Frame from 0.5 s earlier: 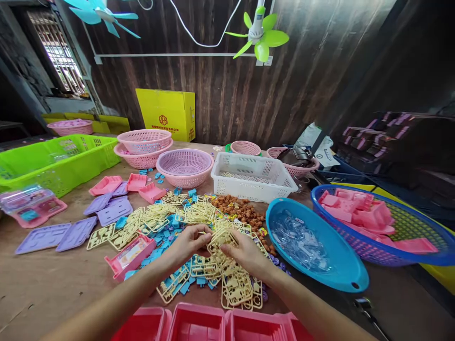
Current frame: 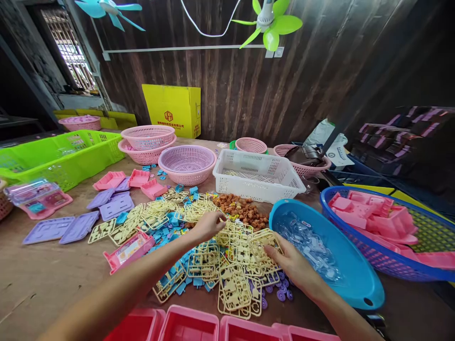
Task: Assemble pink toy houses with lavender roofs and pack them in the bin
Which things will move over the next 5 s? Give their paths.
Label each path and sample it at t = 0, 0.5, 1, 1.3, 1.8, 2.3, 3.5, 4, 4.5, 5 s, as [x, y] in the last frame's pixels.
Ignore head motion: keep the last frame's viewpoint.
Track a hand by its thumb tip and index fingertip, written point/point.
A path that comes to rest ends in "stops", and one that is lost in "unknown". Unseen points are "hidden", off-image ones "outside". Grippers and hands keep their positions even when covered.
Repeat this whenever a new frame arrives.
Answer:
stack of cream plastic part frames: [264, 244] [271, 243] [257, 231] [210, 240] [190, 262] [200, 269] outside outside stops
small white sticker sheet: hidden hidden hidden hidden [134, 246] [126, 240] hidden hidden hidden hidden
left hand: [221, 222]/[225, 222] [216, 192]/[213, 189] [224, 201]/[222, 203] [173, 229]/[177, 232] [134, 248]/[127, 249] [124, 244]/[129, 236] outside/[299, 314] [205, 284]/[207, 274] [164, 275]/[165, 277] [164, 267]/[169, 264]
right hand: [262, 243]/[258, 233] [268, 238]/[262, 230] [252, 228]/[250, 218] [208, 240]/[210, 230] [188, 262]/[189, 240] [196, 272]/[200, 253] outside/[296, 340] [274, 297]/[266, 281] [240, 276]/[239, 266] [237, 262]/[243, 258]

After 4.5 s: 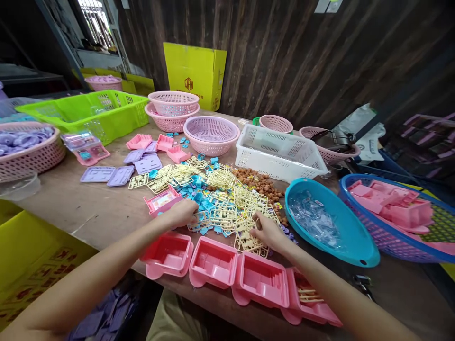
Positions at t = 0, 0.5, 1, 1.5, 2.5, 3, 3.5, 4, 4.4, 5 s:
stack of cream plastic part frames: [249, 230] [251, 224] [231, 218] [222, 221] [180, 196] [182, 192] [210, 212] [235, 213] [239, 215] [208, 209]
left hand: [192, 219]/[193, 221] [193, 213]/[196, 212] [216, 213]/[220, 215] [231, 206]/[223, 223] [177, 189]/[176, 194] [178, 185]/[177, 192] [207, 201]/[212, 209] [209, 197]/[211, 197] [201, 189]/[197, 185] [201, 201]/[200, 205]
right hand: [253, 230]/[253, 224] [254, 218]/[259, 217] [239, 223]/[234, 204] [228, 219]/[220, 215] [201, 166]/[201, 160] [205, 150]/[202, 147] [210, 204]/[201, 196] [234, 214]/[235, 211] [239, 220]/[238, 210] [210, 211]/[206, 208]

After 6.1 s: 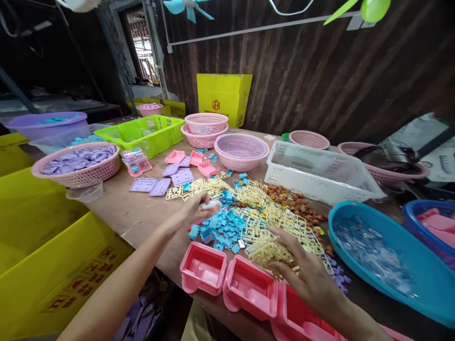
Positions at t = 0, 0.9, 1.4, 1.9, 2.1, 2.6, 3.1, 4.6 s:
stack of cream plastic part frames: [270, 252] [313, 302] [305, 306] [305, 312] stops
stack of cream plastic part frames: hidden hidden hidden [272, 243] [276, 235] [263, 242] [257, 235] [253, 208]
left hand: [211, 214]/[206, 208] [298, 320]/[306, 267] [288, 309]/[308, 277] [250, 245]/[254, 232] [248, 244]/[256, 233] [264, 232]/[268, 235] [214, 178]/[208, 178] [230, 197]/[221, 202]
right hand: [273, 254]/[267, 233] [315, 306]/[296, 285] [305, 309]/[293, 278] [281, 256]/[284, 245] [289, 245]/[294, 249] [267, 245]/[255, 231] [262, 236]/[262, 242] [253, 209]/[252, 199]

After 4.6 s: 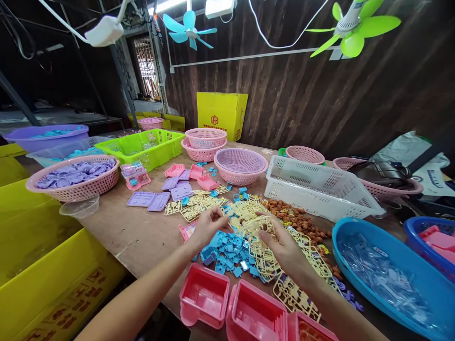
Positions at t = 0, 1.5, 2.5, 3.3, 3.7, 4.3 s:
stack of cream plastic part frames: [257, 226] [274, 260] [275, 266] [278, 291] [273, 315] [284, 314]
small white sticker sheet: [198, 230] [198, 230] [210, 227] [244, 277] [260, 293] [280, 294]
left hand: [233, 215]/[223, 219] [195, 228]/[193, 232] [211, 214]/[213, 220] [260, 295]/[255, 284] [254, 303]/[277, 295] [275, 295]/[274, 304]
right hand: [258, 228]/[255, 216] [275, 262]/[273, 252] [274, 265]/[275, 232] [282, 291]/[271, 274] [282, 312]/[272, 313] [296, 315]/[292, 324]

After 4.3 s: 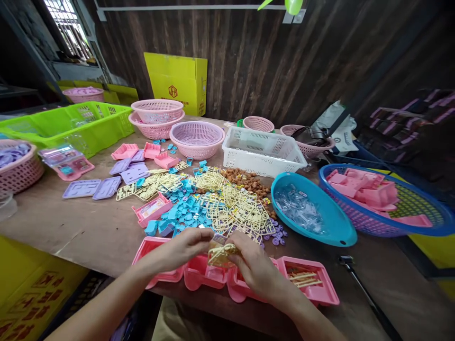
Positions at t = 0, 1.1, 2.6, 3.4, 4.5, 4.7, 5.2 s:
stack of cream plastic part frames: [223, 253] [249, 239] [203, 256] [211, 253] stops
left hand: [215, 241]/[216, 248] [221, 208]/[216, 210] [202, 263]/[203, 226] [204, 251]/[206, 252] [207, 253]/[206, 252] [206, 250]/[210, 250] [204, 247]/[209, 242]
right hand: [231, 251]/[227, 258] [253, 236]/[248, 231] [206, 256]/[197, 240] [212, 251]/[209, 246] [216, 253]/[211, 248] [237, 233]/[231, 227] [245, 237]/[241, 233]

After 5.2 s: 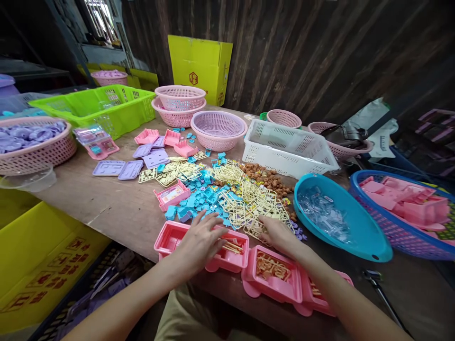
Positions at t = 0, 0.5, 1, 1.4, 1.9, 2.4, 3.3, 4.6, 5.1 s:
stack of cream plastic part frames: [256, 227] [256, 212] [236, 201] [223, 192] [191, 194] [186, 186] [245, 187] [218, 216] [212, 229]
left hand: [223, 238]/[228, 234] [224, 202]/[231, 198] [238, 188]/[240, 198] [217, 198]/[224, 190] [153, 175]/[158, 168] [171, 173]/[181, 175] [207, 158]/[204, 159] [175, 190]/[171, 192] [183, 199]/[175, 194]
right hand: [261, 234]/[258, 229] [255, 211]/[255, 211] [243, 199]/[238, 200] [222, 196]/[217, 185] [195, 194]/[198, 198] [184, 183]/[184, 183] [249, 190]/[249, 174] [223, 216]/[214, 215] [217, 225]/[208, 225]

